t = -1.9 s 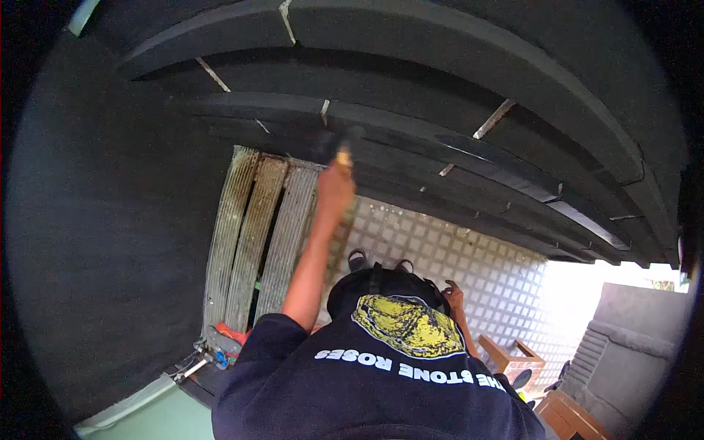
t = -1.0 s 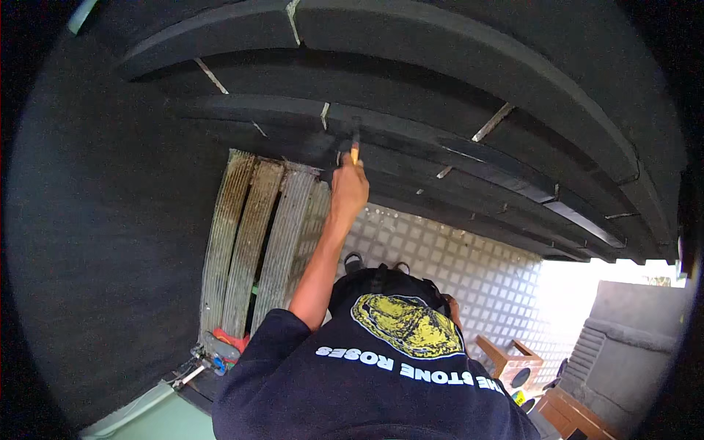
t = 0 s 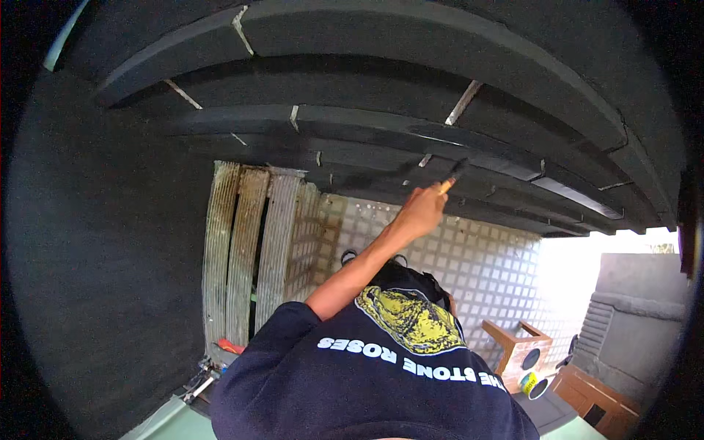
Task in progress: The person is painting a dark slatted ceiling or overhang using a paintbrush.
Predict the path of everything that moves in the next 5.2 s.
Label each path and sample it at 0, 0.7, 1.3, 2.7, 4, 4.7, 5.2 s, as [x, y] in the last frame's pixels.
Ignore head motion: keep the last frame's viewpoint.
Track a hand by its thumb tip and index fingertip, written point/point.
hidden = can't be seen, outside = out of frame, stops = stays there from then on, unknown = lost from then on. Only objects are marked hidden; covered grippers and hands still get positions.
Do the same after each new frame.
paintbrush with orange-tipped wooden handle: [448, 184] [451, 184] [375, 159] [545, 154] [460, 85] [533, 103] [485, 62]
left hand: [439, 193]/[434, 188] [444, 191]/[444, 180] [382, 169]/[377, 161] [375, 234]/[370, 215] [317, 266]/[316, 263] [302, 288]/[300, 289] [311, 284]/[308, 285]
right hand: [437, 296]/[435, 290] [441, 297]/[441, 293] [441, 298]/[441, 295] [545, 161]/[551, 144] [466, 84]/[468, 77] [528, 96]/[533, 109] [469, 55]/[474, 59]

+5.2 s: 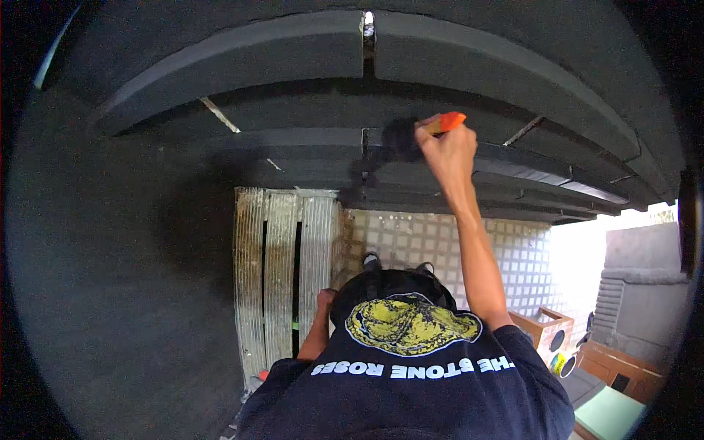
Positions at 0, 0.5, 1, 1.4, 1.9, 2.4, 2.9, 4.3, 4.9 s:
paintbrush with orange-tipped wooden handle: [432, 128] [406, 118] [418, 127] [527, 164] [392, 183] [387, 185] [432, 192] [518, 162] [508, 155]
left hand: [338, 293]/[335, 294] [333, 290]/[333, 291] [335, 290]/[333, 291] [335, 296]/[332, 297] [331, 301]/[330, 301] [332, 302]/[331, 304] [329, 290]/[329, 291] [340, 274]/[338, 276] [360, 288]/[357, 290]
right hand: [418, 127]/[424, 126] [397, 128]/[400, 124] [408, 126]/[409, 127] [518, 156]/[521, 152] [383, 175]/[387, 169] [380, 185]/[383, 179] [430, 185]/[433, 180] [508, 153]/[507, 150] [512, 158]/[512, 151]

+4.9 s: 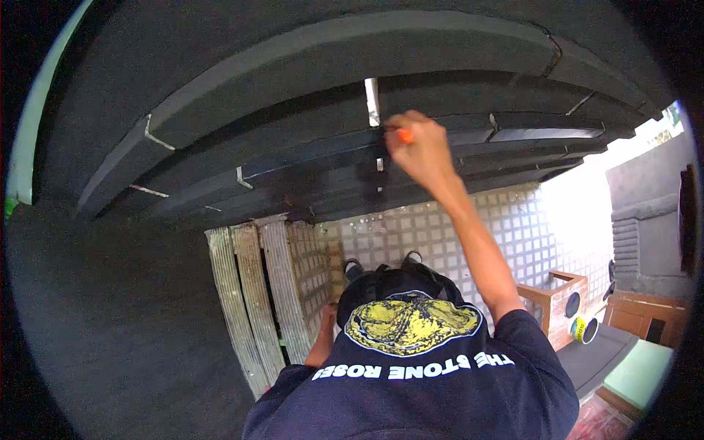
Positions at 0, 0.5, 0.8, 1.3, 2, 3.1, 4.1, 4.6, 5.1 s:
paintbrush with orange-tipped wooden handle: [397, 134] [533, 134] [445, 178] [496, 181] [502, 178] [489, 184] [402, 202] [465, 185] [407, 201]
left hand: [335, 302]/[335, 304] [341, 295]/[339, 298] [345, 292]/[341, 292] [350, 285]/[349, 284] [350, 292]/[349, 296] [353, 286]/[355, 290] [328, 291]/[330, 293] [321, 290]/[322, 291] [317, 294]/[317, 294]
right hand: [403, 136]/[401, 127] [524, 129]/[527, 124] [445, 171]/[446, 164] [493, 173]/[498, 167] [495, 173]/[502, 166] [479, 172]/[482, 165] [397, 198]/[398, 191] [458, 178]/[468, 172] [399, 192]/[403, 185]

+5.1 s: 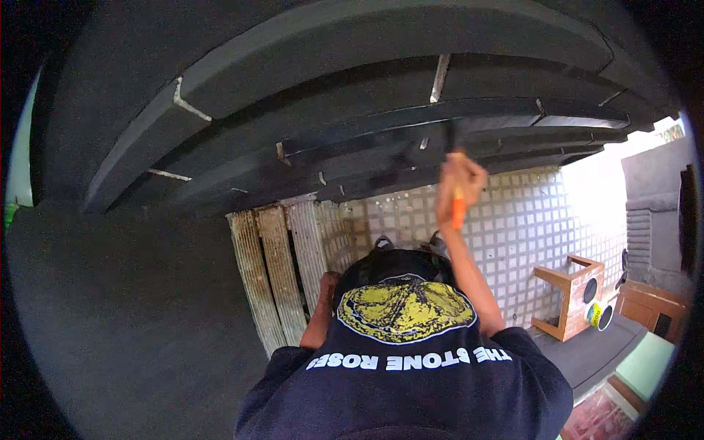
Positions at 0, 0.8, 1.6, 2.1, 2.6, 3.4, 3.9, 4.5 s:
paintbrush with orange-tipped wooden handle: [455, 176] [452, 177] [316, 182] [505, 112] [347, 125] [487, 106] [562, 111] [587, 119]
left hand: [340, 275]/[340, 275] [341, 284]/[339, 284] [338, 293]/[339, 295] [342, 278]/[339, 276] [344, 290]/[344, 291] [346, 283]/[345, 285] [359, 269]/[356, 268] [379, 262]/[376, 263]
right hand: [447, 166]/[452, 159] [431, 172]/[433, 163] [306, 182]/[303, 172] [494, 104]/[495, 104] [343, 127]/[349, 122] [471, 99]/[475, 97] [550, 103]/[550, 101] [582, 112]/[579, 111]

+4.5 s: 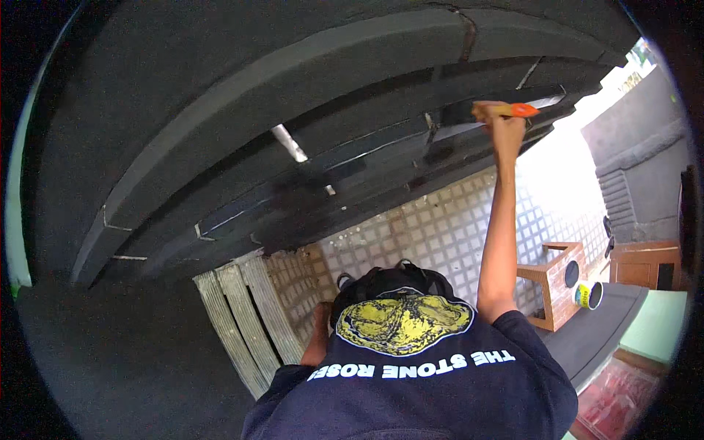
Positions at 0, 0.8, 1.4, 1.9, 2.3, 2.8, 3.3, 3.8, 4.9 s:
paintbrush with orange-tipped wooden handle: [493, 111] [458, 108] [508, 254] [472, 336] [517, 310] [601, 200] [577, 135] [568, 135] [568, 146]
left hand: [335, 302]/[333, 303] [345, 301]/[341, 303] [349, 283]/[346, 286] [387, 246]/[381, 246] [421, 232]/[417, 230] [457, 208]/[452, 213] [460, 257]/[461, 264] [470, 275]/[466, 281] [460, 281]/[458, 286]
right hand: [485, 107]/[482, 106] [453, 110]/[453, 108] [506, 250]/[509, 253] [470, 330]/[471, 335] [521, 305]/[518, 308] [604, 198]/[600, 197] [574, 132]/[575, 128] [565, 130]/[568, 124] [560, 137]/[561, 129]

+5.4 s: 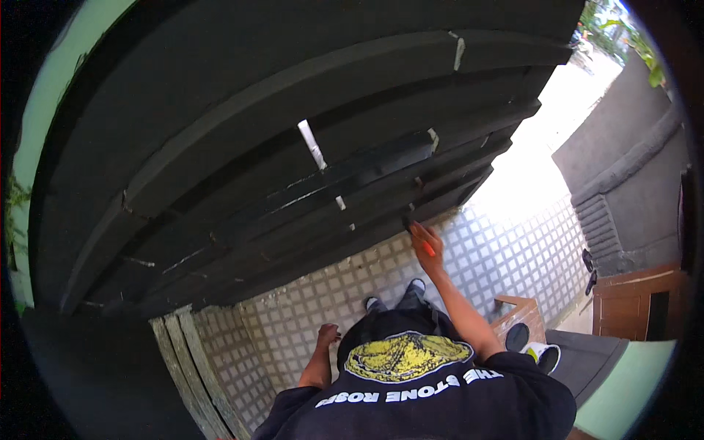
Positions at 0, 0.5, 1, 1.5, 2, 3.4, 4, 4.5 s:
paintbrush with orange-tipped wooden handle: [419, 235] [473, 351] [485, 343] [440, 370] [434, 366] [510, 349] [504, 352] [506, 362]
left hand: [336, 326]/[339, 330] [356, 300]/[355, 305] [406, 255]/[401, 257] [464, 241]/[461, 242] [477, 247]/[472, 246] [498, 322]/[508, 328] stops
right hand: [415, 238]/[417, 226] [472, 348]/[476, 347] [488, 339]/[485, 343] [445, 367]/[440, 371] [442, 365]/[436, 365] [511, 346]/[513, 349] [506, 350]/[505, 353] [506, 359]/[509, 363]

